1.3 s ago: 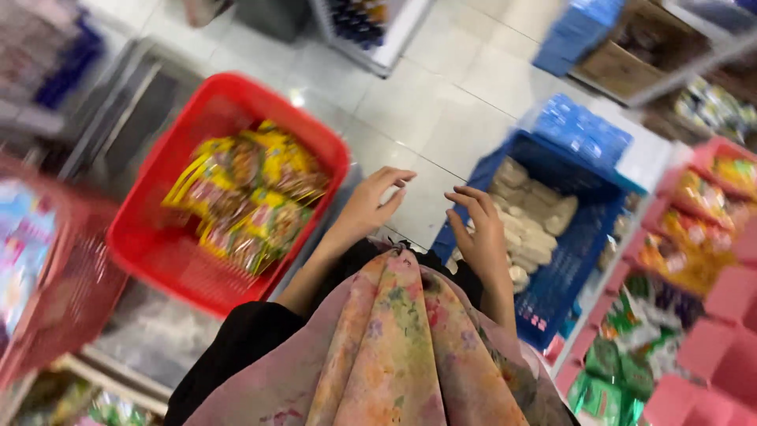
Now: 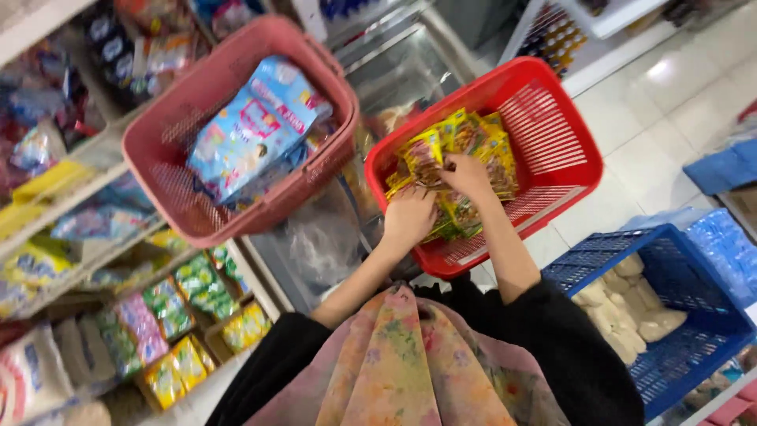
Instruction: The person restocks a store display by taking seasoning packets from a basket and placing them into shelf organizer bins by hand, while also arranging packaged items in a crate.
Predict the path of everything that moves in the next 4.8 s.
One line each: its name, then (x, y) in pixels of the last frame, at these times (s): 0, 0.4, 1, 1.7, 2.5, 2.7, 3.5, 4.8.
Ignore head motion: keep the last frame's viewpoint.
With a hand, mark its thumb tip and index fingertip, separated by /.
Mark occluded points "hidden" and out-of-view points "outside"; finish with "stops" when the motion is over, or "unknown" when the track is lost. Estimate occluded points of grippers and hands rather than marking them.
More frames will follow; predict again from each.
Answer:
yellow Racik Ikan Goreng seasoning packet: (425, 156) (548, 231) (653, 295) outside outside outside outside hidden
left hand: (436, 212)/(431, 201) (495, 247)/(499, 215) (607, 295)/(608, 289) (734, 256)/(730, 274) outside outside outside (649, 251)/(673, 244)
right hand: (441, 174)/(449, 169) (547, 267)/(549, 255) (676, 306)/(681, 303) outside outside outside outside (703, 253)/(705, 241)

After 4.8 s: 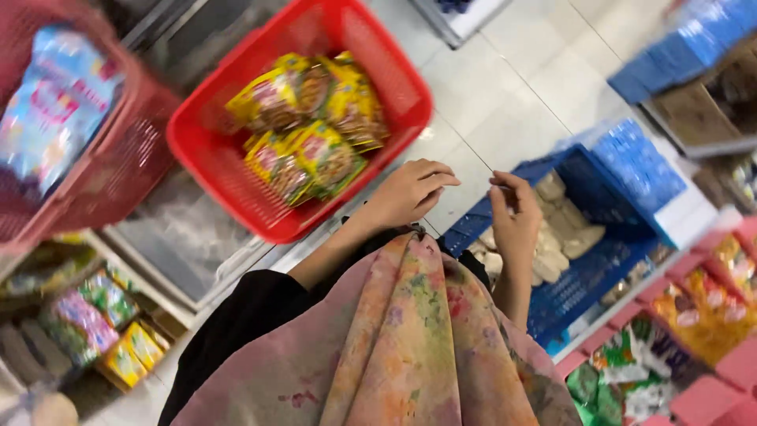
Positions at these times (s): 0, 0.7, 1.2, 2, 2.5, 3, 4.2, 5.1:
yellow Racik Ikan Goreng seasoning packet: (267, 99) (284, 99) (282, 118) (539, 210) (659, 248) outside outside hidden
left hand: (438, 193)/(455, 183) (275, 173)/(272, 165) (263, 148)/(244, 115) (504, 194)/(522, 212) (620, 236)/(635, 249) outside outside (534, 153)/(551, 137)
right hand: (495, 187)/(497, 174) (299, 130)/(301, 111) (316, 156)/(313, 142) (537, 213)/(589, 192) (674, 280)/(678, 273) outside outside (621, 211)/(626, 201)

